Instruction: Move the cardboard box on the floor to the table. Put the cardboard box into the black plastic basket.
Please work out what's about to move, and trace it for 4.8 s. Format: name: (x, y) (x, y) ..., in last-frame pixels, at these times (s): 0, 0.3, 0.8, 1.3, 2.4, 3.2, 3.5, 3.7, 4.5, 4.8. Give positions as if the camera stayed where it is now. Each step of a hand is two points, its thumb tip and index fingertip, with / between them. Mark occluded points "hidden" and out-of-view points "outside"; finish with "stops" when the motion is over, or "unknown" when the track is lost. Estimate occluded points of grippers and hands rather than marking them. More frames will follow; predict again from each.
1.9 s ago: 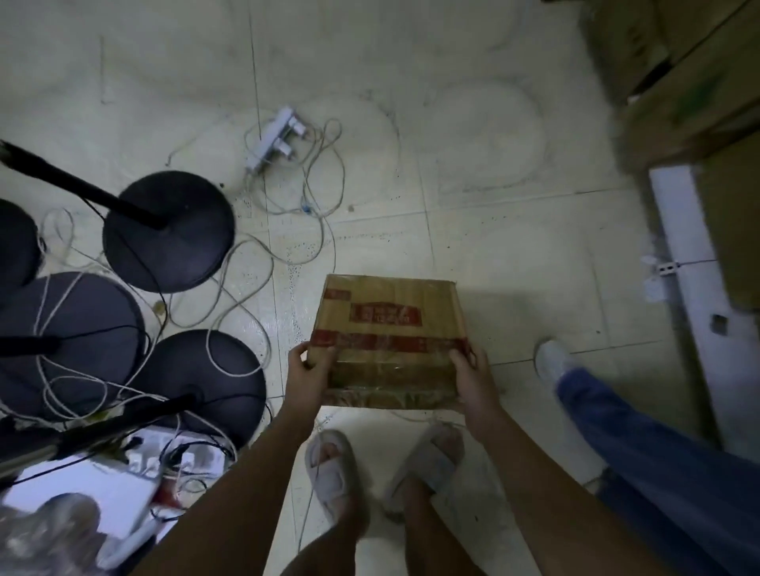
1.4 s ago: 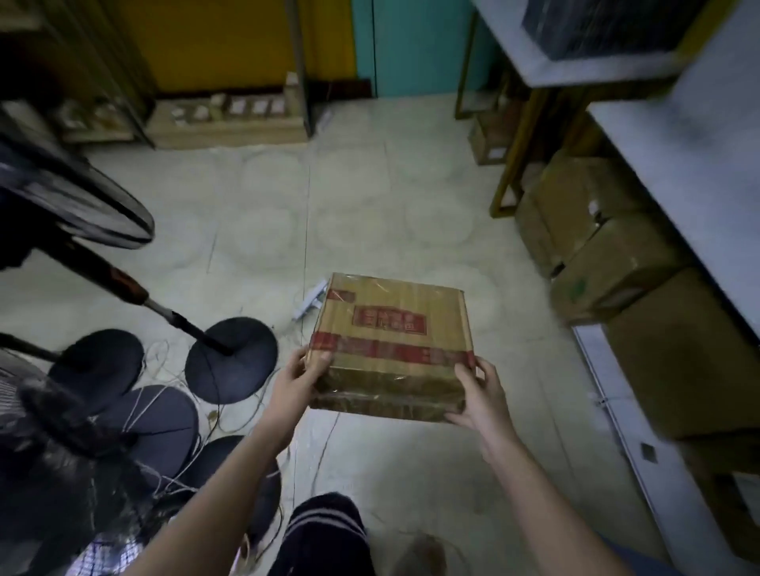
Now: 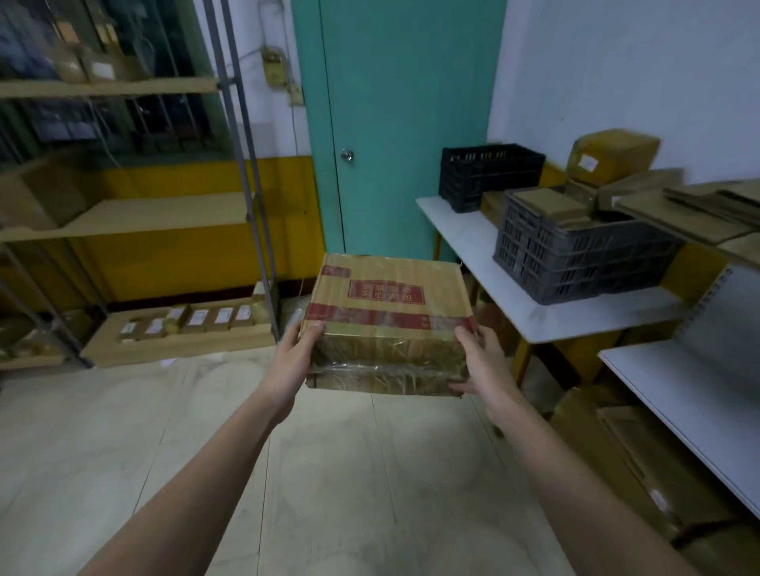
taped cardboard box with red stripe: (387, 322) (397, 253) (381, 199) (386, 172) (437, 186) (471, 200) (470, 199) (468, 199) (463, 185) (461, 172)
left hand: (320, 317)/(320, 311) (345, 245)/(342, 244) (340, 189)/(336, 194) (354, 164)/(351, 169) (414, 182)/(419, 180) (445, 210)/(463, 196) (449, 207)/(467, 193) (449, 207)/(465, 196) (444, 192)/(457, 182) (461, 157)/(472, 162)
right hand: (460, 326)/(469, 322) (457, 250)/(460, 252) (422, 194)/(431, 199) (418, 169)/(420, 172) (451, 194)/(454, 203) (476, 205)/(485, 215) (476, 205)/(483, 216) (475, 204)/(481, 215) (476, 193)/(473, 199) (472, 178)/(474, 179)

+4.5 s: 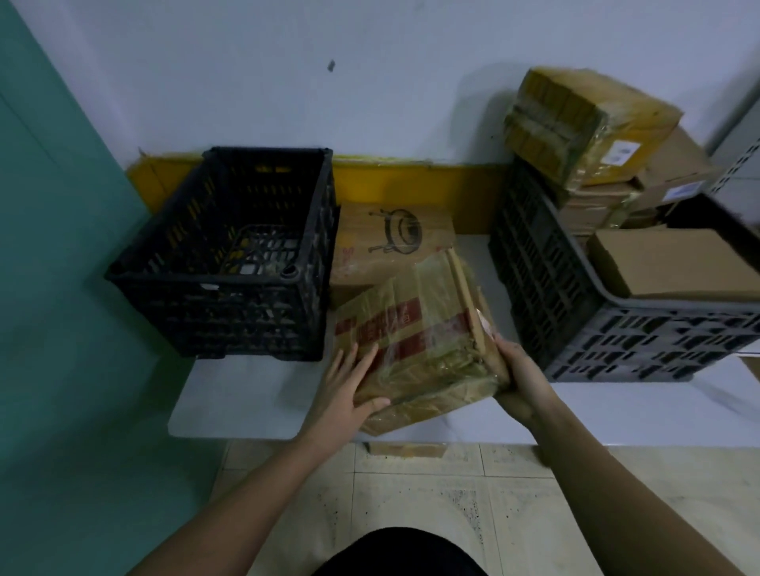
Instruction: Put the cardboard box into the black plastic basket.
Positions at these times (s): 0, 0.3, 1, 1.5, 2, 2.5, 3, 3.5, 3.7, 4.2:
taped cardboard box with red stripe: (418, 342) (429, 330) (417, 276) (433, 228) (428, 237) (426, 246) (420, 195) (416, 196) (442, 171) (425, 133)
left hand: (392, 398)/(376, 342) (410, 303)/(390, 280) (381, 232)/(353, 207) (404, 172)/(355, 197) (340, 178)/(341, 179) (314, 136)/(292, 119) (367, 183)/(300, 155) (360, 149)/(314, 118) (398, 208)/(366, 141) (358, 156)/(322, 105)
right hand: (492, 337)/(473, 346) (464, 319)/(478, 319) (440, 234)/(452, 239) (392, 242)/(398, 232) (506, 206)/(531, 198) (511, 241)/(523, 238) (496, 226)/(530, 231) (467, 242)/(478, 225) (476, 226)/(481, 220) (459, 196)/(501, 144)

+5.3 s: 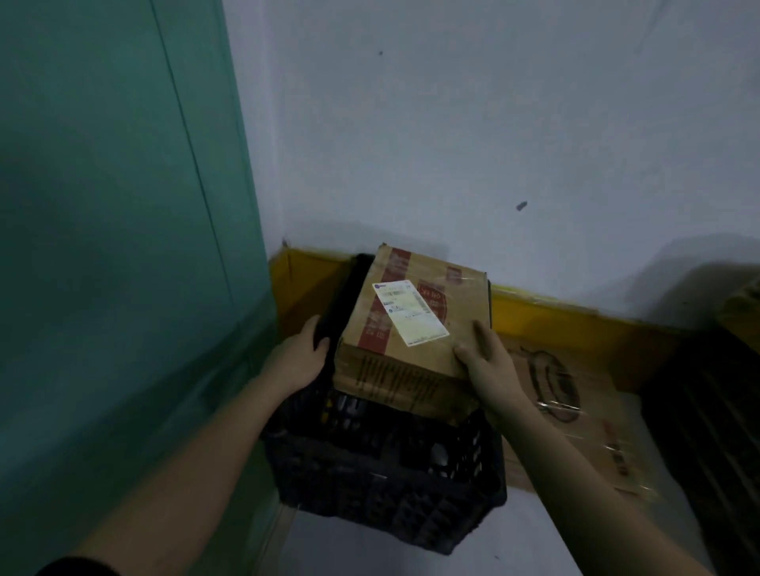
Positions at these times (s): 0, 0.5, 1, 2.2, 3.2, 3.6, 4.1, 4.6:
taped cardboard box with red stripe: (413, 330) (387, 357) (386, 348) (392, 358) stops
flat cardboard box with grill drawing: (570, 410) (570, 410) (570, 410) (570, 410) (570, 410) (570, 410) (561, 426) (581, 466)
left hand: (328, 336)/(316, 310) (322, 344)/(319, 309) (322, 360)/(319, 309) (370, 334)/(344, 306) (581, 347)/(551, 333) (557, 449)/(543, 411) (553, 485)/(538, 450) (559, 545)/(553, 495)
right hand: (459, 339)/(477, 317) (408, 386)/(420, 361) (378, 402)/(374, 353) (406, 349)/(405, 334) (628, 373)/(620, 377) (634, 429)/(637, 435) (648, 468)/(632, 473) (694, 522)/(652, 537)

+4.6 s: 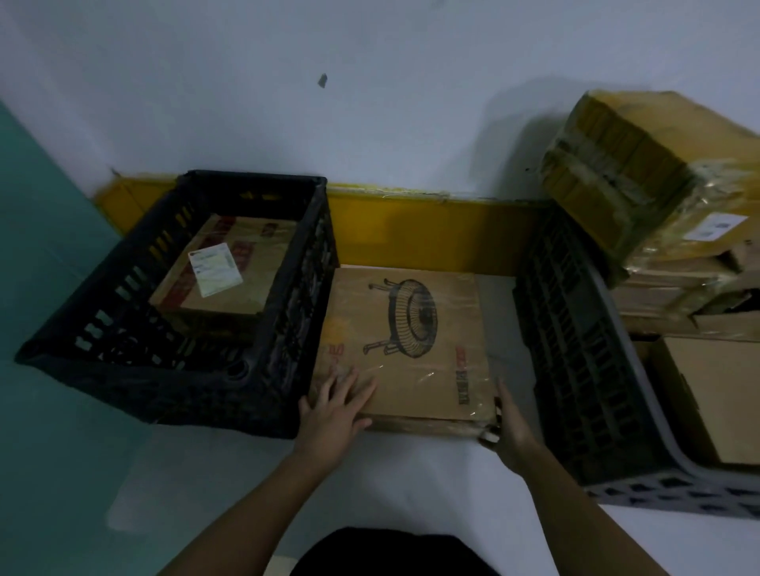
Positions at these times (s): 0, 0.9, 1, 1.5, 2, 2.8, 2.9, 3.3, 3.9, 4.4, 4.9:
flat cardboard box with grill drawing: (406, 347) (379, 319) (375, 318) (377, 242) (347, 220) (387, 197) (387, 198) (288, 162) (138, 185) (206, 257) (223, 263)
left hand: (370, 416)/(373, 376) (341, 328)/(333, 288) (334, 331)/(330, 293) (318, 248)/(311, 257) (226, 237)/(181, 202) (273, 263)/(225, 188) (272, 267)/(215, 189) (124, 262)/(64, 186) outside outside/(18, 219) (72, 267)/(42, 216)
right hand: (497, 379)/(468, 397) (360, 330)/(402, 312) (349, 335)/(386, 307) (293, 334)/(324, 262) (420, 264)/(485, 235) (499, 276)/(483, 274) (500, 275)/(484, 272) (444, 254)/(433, 243) (269, 286)/(298, 278) (272, 295)/(284, 297) (275, 296)/(285, 295)

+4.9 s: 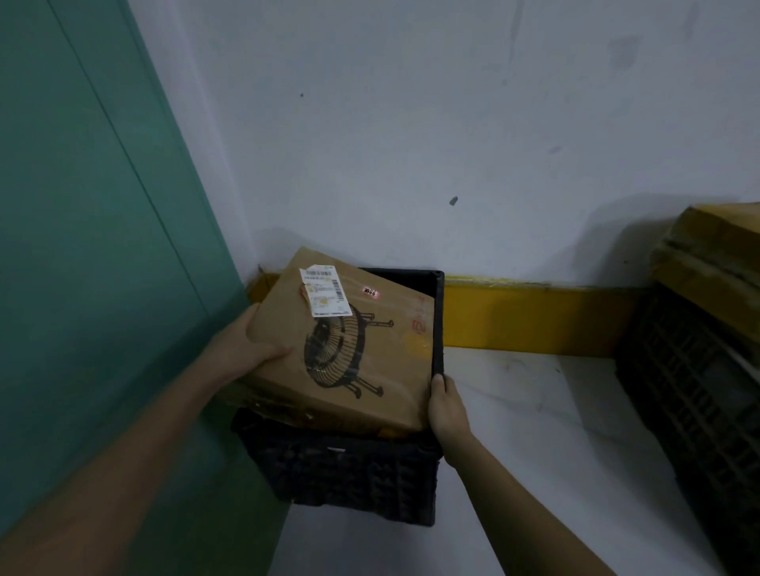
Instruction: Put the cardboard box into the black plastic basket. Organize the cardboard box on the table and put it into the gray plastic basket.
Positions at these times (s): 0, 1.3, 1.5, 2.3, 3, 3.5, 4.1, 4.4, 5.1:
flat cardboard box with grill drawing: (338, 344) (345, 327) stops
yellow taped box: (715, 267) (715, 267) (715, 267) (715, 267) (751, 268) (719, 278) (702, 276) (712, 247) (591, 319)
left hand: (298, 347)/(262, 307) (350, 318)/(333, 290) (401, 310)/(394, 308) outside outside outside outside outside outside
right hand: (437, 373)/(433, 373) (453, 362)/(460, 365) (485, 347)/(490, 344) outside outside outside outside outside outside

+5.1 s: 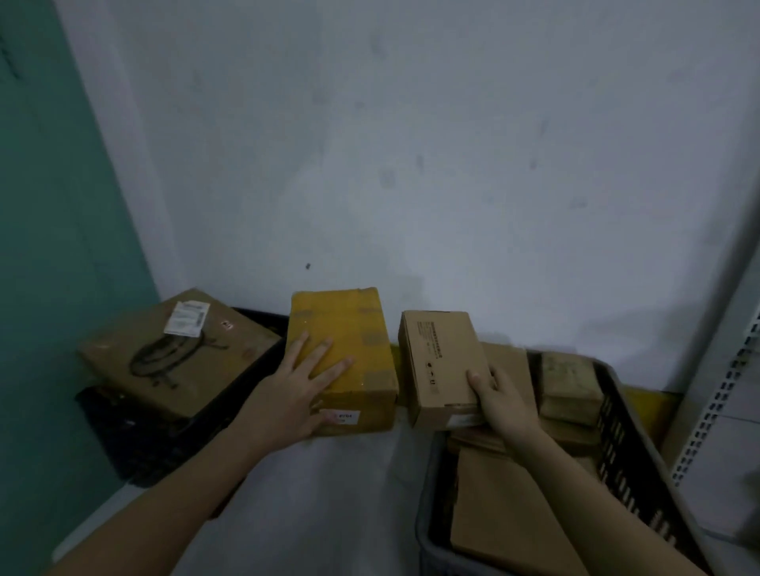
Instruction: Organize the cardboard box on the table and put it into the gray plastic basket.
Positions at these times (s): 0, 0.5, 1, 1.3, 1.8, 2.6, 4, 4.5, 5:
yellow taped box: (342, 359) (301, 407) (297, 426) (296, 422) (312, 399) stops
small brown box with printed text and label: (444, 368) (379, 406) (348, 446) (349, 449) (355, 436) (364, 410) stops
left hand: (343, 416)/(348, 361) (287, 450)/(298, 394) (270, 455)/(292, 415) (294, 456)/(307, 425) (312, 431)/(321, 399) (317, 438)/(327, 397) (411, 399)/(421, 393) (512, 476)/(512, 452) (518, 490)/(510, 461)
right hand: (470, 367)/(473, 365) (393, 397)/(403, 401) (357, 446)/(370, 443) (339, 466)/(344, 452) (339, 460)/(348, 439) (340, 444)/(356, 412) (435, 386)/(433, 384) (608, 486)/(608, 479) (636, 502)/(617, 518)

